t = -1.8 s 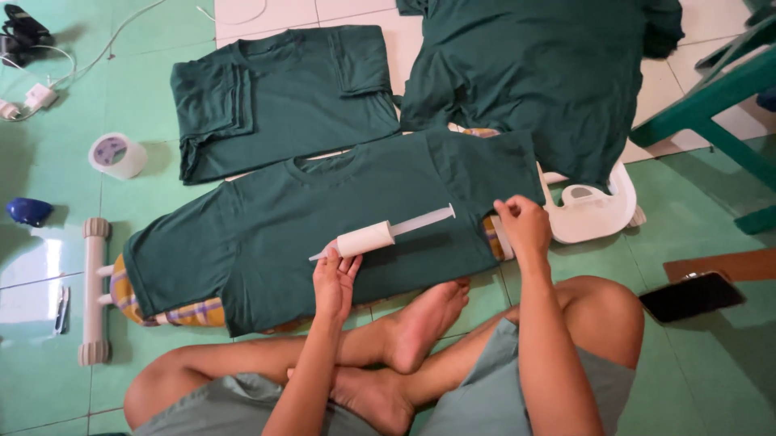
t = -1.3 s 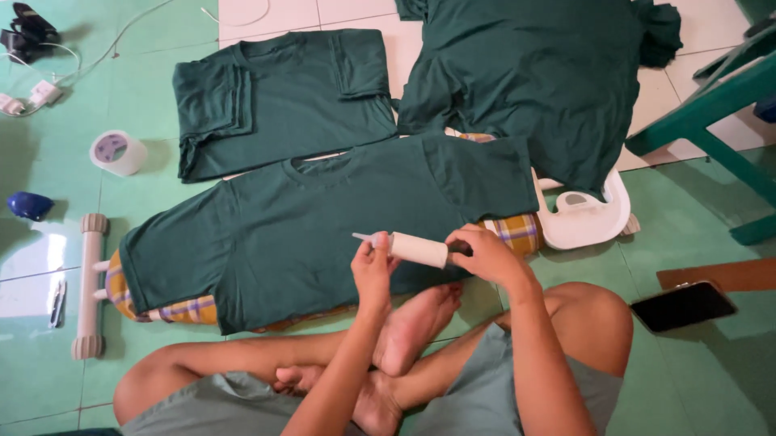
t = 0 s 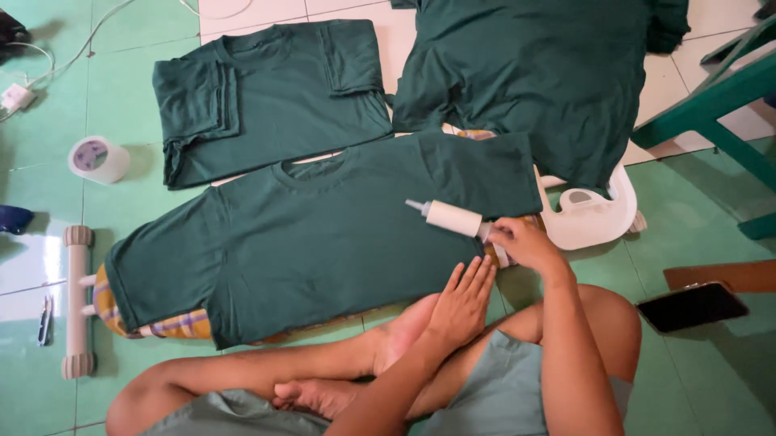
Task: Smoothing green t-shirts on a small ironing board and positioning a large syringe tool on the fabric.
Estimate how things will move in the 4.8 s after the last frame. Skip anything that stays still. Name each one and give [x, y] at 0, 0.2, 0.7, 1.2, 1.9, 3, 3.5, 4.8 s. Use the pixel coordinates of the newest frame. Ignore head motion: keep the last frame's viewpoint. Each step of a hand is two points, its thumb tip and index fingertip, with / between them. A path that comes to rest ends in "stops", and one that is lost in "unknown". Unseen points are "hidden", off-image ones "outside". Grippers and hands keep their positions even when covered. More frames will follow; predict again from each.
large clear plastic syringe: [478, 226] [485, 208] [507, 186] [499, 190] [503, 177] [510, 187] [313, 257] [279, 232]
white lint roller sleeve: [453, 219] [464, 197] [494, 168] [489, 168] [493, 152] [504, 160] [288, 250] [254, 224]
left hand: [487, 302]/[494, 267] [481, 307]/[500, 271] [487, 310]/[492, 292] [489, 307]/[487, 300] [486, 310]/[481, 307] [232, 240]/[213, 229] [232, 251]/[201, 228] [211, 238]/[187, 225]
right hand: [488, 237]/[490, 232] [494, 222]/[498, 213] [515, 200]/[525, 195] [508, 207]/[512, 200] [514, 206]/[514, 191] [511, 219]/[521, 209] [336, 271]/[329, 260] [293, 244]/[291, 231]

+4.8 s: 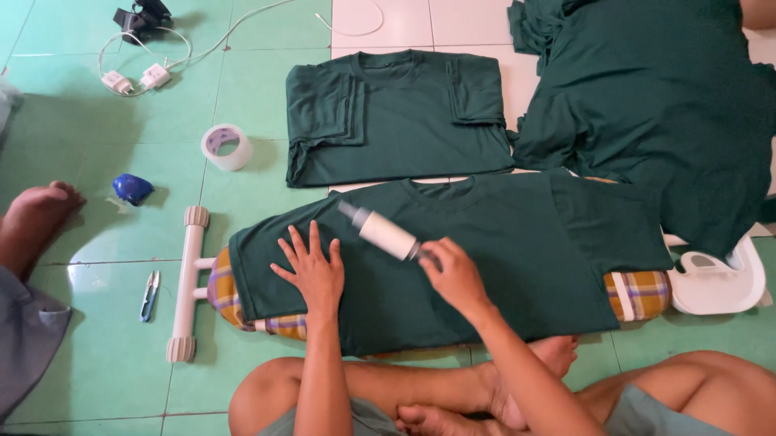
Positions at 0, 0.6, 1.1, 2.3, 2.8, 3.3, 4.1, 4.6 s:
large clear plastic syringe: [410, 247] [433, 208] [491, 271] [463, 273] [465, 277] [466, 271] [463, 229] [455, 172]
white lint roller sleeve: [387, 235] [413, 195] [468, 263] [450, 273] [451, 277] [451, 273] [448, 232] [437, 177]
left hand: [336, 242]/[314, 225] [342, 241]/[310, 225] [350, 242]/[326, 222] [402, 272]/[405, 262] [418, 292]/[415, 274] [418, 287]/[417, 269] [419, 245]/[415, 229] [410, 196]/[406, 178]
right hand: [423, 261]/[422, 248] [441, 224]/[445, 215] [498, 278]/[494, 265] [489, 274]/[481, 261] [497, 304]/[496, 303] [438, 350]/[412, 325] [442, 355]/[407, 331] [448, 350]/[409, 331]

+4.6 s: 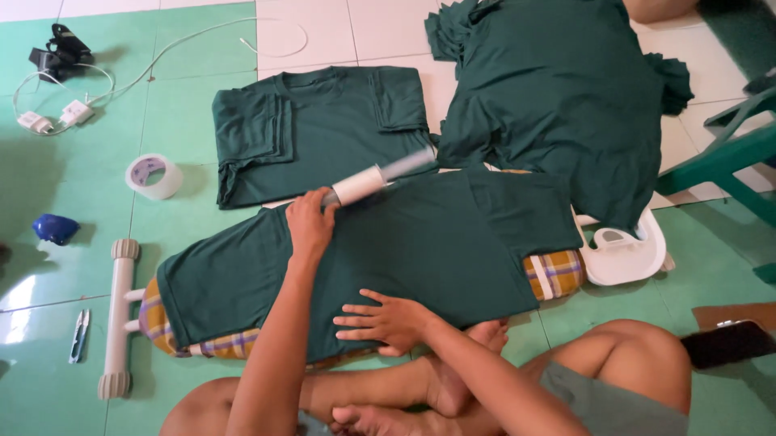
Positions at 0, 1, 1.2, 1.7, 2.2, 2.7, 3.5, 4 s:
large clear plastic syringe: [373, 179] [460, 235] [457, 210] [444, 171] [440, 131] [345, 213] [399, 267] [389, 274]
white lint roller sleeve: [358, 185] [444, 238] [441, 213] [430, 175] [420, 142] [330, 227] [379, 273] [376, 276]
left hand: [334, 206]/[328, 190] [416, 250]/[416, 235] [416, 226]/[414, 212] [408, 191]/[404, 179] [398, 163]/[394, 147] [321, 255]/[306, 242] [353, 291]/[351, 273] [346, 305]/[337, 268]
right hand: [383, 350]/[340, 336] [382, 354]/[350, 338] [383, 354]/[349, 337] [381, 352]/[345, 333] [385, 350]/[346, 333] [374, 348]/[342, 334] [412, 282]/[409, 259] [401, 287]/[404, 264]

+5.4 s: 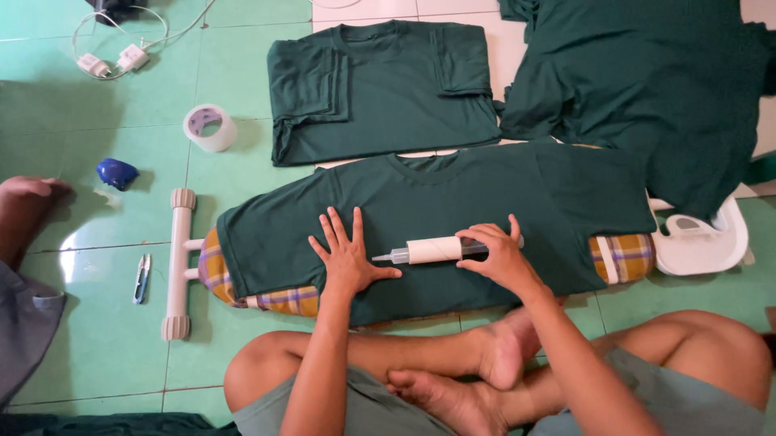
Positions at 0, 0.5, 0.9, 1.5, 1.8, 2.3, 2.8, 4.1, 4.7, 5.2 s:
large clear plastic syringe: [451, 248] [469, 252] [540, 249] [514, 248] [487, 248] [451, 247] [448, 242] [568, 211] [611, 216] [581, 230]
white lint roller sleeve: [434, 249] [435, 253] [431, 247] [432, 246] [432, 247] [433, 247] [433, 242] [544, 199] [582, 211] [557, 231]
left hand: [401, 278]/[355, 209] [398, 282]/[368, 221] [410, 273]/[400, 239] [418, 267]/[404, 245] [422, 274]/[399, 233] [410, 282]/[371, 218] [414, 287]/[350, 230] [473, 296]/[457, 251] [624, 318]/[594, 269] [603, 323]/[616, 274]
right hand: [457, 266]/[459, 235] [479, 268]/[480, 238] [549, 268]/[552, 236] [530, 263]/[528, 235] [496, 262]/[496, 233] [456, 264]/[455, 232] [456, 254]/[456, 229] [565, 226]/[567, 198] [611, 231]/[614, 202] [590, 244]/[586, 218]

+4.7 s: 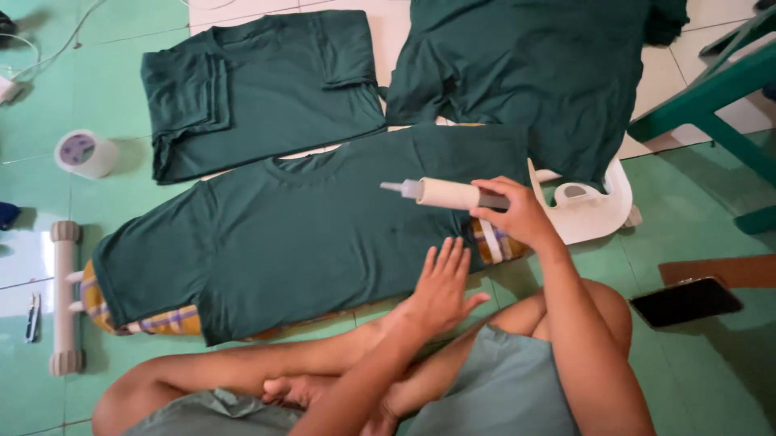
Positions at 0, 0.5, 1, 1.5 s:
large clear plastic syringe: [470, 197] [448, 215] [445, 243] [438, 216]
white lint roller sleeve: [447, 195] [429, 218] [426, 248] [420, 218]
left hand: [491, 299]/[467, 252] [493, 302]/[496, 253] [493, 300]/[495, 258] [489, 292]/[496, 251]
right hand: [471, 213]/[472, 183] [456, 228]/[452, 201] [456, 257]/[452, 231] [444, 229]/[452, 209]

